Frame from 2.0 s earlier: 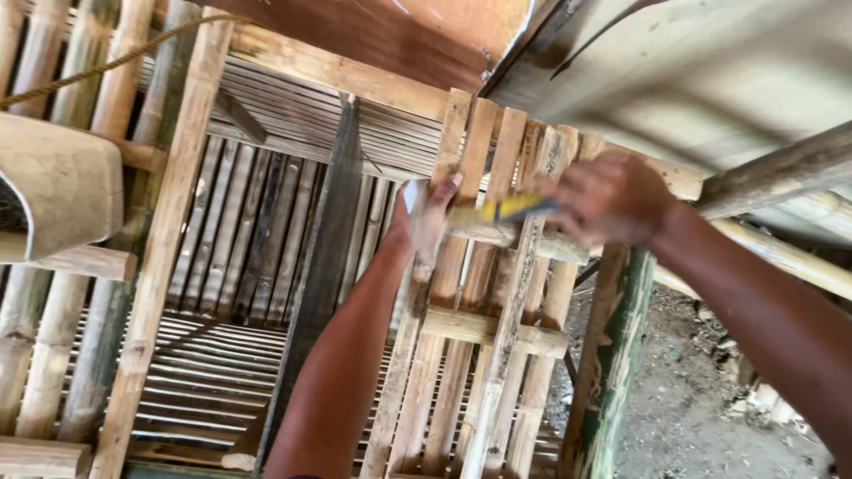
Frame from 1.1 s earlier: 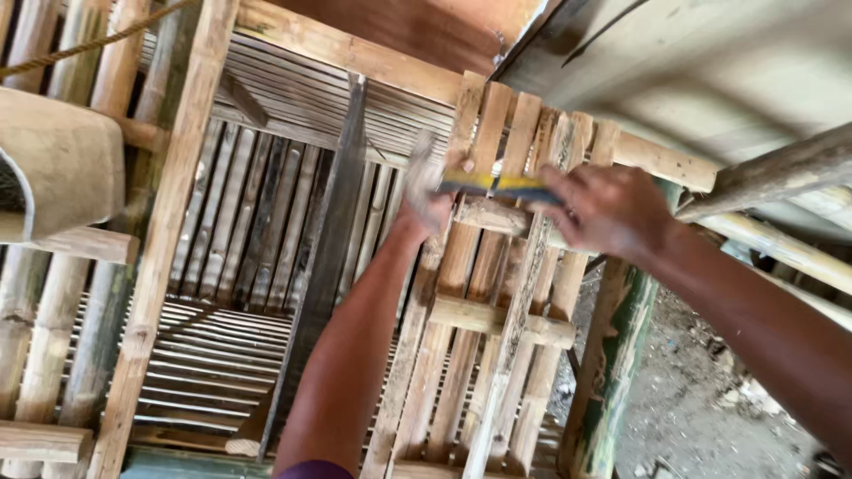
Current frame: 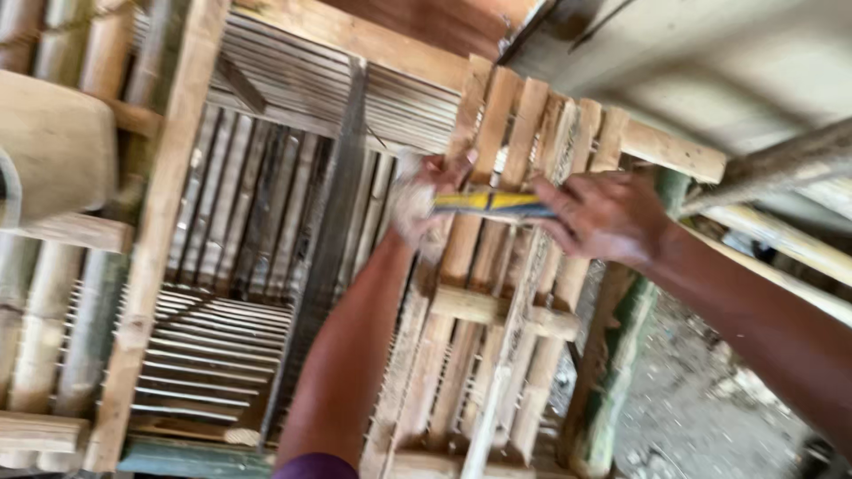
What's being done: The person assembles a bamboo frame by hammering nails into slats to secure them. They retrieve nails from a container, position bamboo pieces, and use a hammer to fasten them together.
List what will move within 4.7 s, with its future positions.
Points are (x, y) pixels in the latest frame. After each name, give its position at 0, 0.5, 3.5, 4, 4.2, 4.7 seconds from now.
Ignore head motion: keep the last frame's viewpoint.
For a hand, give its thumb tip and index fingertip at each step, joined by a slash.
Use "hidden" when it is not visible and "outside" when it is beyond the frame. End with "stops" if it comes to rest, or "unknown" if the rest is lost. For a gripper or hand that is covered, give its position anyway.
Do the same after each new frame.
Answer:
claw hammer with yellow and black handle: (486, 202) (507, 172) (491, 31) (473, 6) (452, 43) (608, 100)
left hand: (472, 144)/(463, 166) (481, 161)/(476, 159) (479, 169)/(470, 210) (470, 173)/(465, 207) (465, 172)/(458, 208) (464, 160)/(447, 199)
right hand: (547, 200)/(542, 160) (568, 191)/(565, 154) outside outside outside (655, 104)/(679, 87)

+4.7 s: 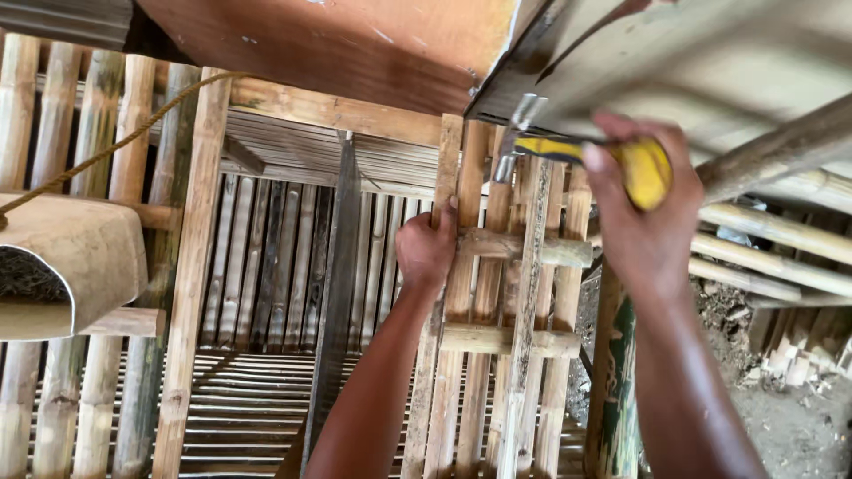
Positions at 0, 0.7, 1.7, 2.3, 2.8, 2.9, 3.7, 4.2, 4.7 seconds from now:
claw hammer with yellow and black handle: (566, 149) (556, 182) (595, 149) (490, 452) outside outside outside outside outside
long thin bamboo strip with green back: (524, 319) (497, 356) (488, 340) stops
small metal nail: hidden (368, 188) (373, 197) (399, 339) outside outside outside hidden hidden
left hand: (453, 201)/(443, 237) (460, 185)/(448, 212) (424, 176)/(428, 211) (400, 449)/(437, 404) outside outside outside/(406, 477) outside (397, 443)/(398, 431)
right hand: (606, 149)/(623, 133) (548, 235)/(558, 233) (569, 202)/(569, 212) outside/(447, 467) outside outside outside outside outside

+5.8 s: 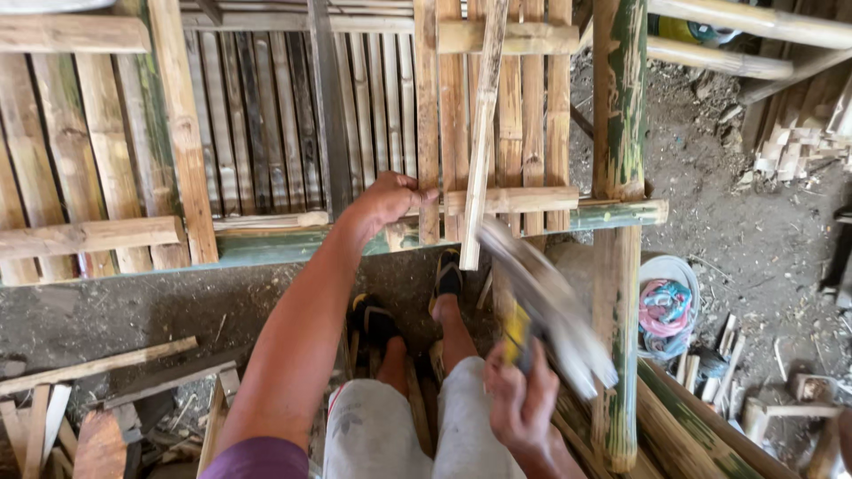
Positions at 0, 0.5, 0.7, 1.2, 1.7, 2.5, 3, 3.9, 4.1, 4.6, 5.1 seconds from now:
claw hammer with yellow and black handle: (526, 326) (548, 389) (457, 293) (455, 364) (468, 284) (509, 285) (574, 233) (648, 83) (598, 70) (569, 81) (567, 76)
long thin bamboo strip with green back: (487, 87) (487, 87) (487, 87) (487, 87) (487, 87) (487, 87) (521, 119) (619, 46) (584, 55) (553, 64) (554, 47)
left hand: (439, 195)/(428, 197) (438, 196)/(425, 193) (441, 194)/(430, 196) (437, 195)/(425, 193) (435, 196)/(424, 191) (415, 177)/(413, 180) (516, 158)/(516, 180) outside (519, 53)/(522, 38) (516, 101)/(528, 104) (530, 23)/(536, 33)
right hand: (492, 345)/(486, 335) (511, 395)/(511, 381) (480, 337)/(492, 330) (484, 357)/(485, 346) (480, 331)/(485, 328) (485, 313)/(486, 328) (542, 240)/(544, 223) (619, 100)/(615, 99) (574, 77)/(567, 81) (548, 78)/(542, 83) (547, 74)/(539, 78)

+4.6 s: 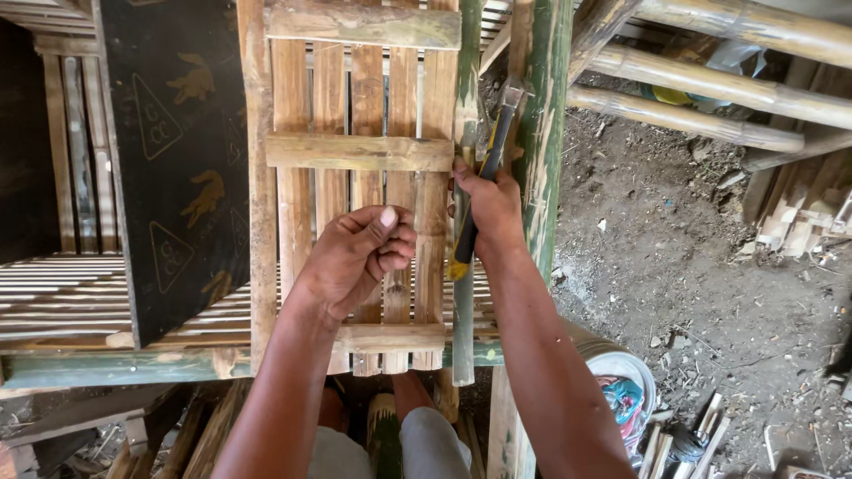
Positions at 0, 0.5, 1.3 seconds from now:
claw hammer with yellow and black handle: (489, 170) (485, 166) (552, 4)
long thin bamboo strip with green back: (465, 153) (464, 137) (461, 185)
left hand: (391, 211)/(413, 211) (400, 129)/(412, 138) outside
right hand: (460, 168)/(461, 167) (459, 164)/(456, 163) (533, 73)/(522, 88)

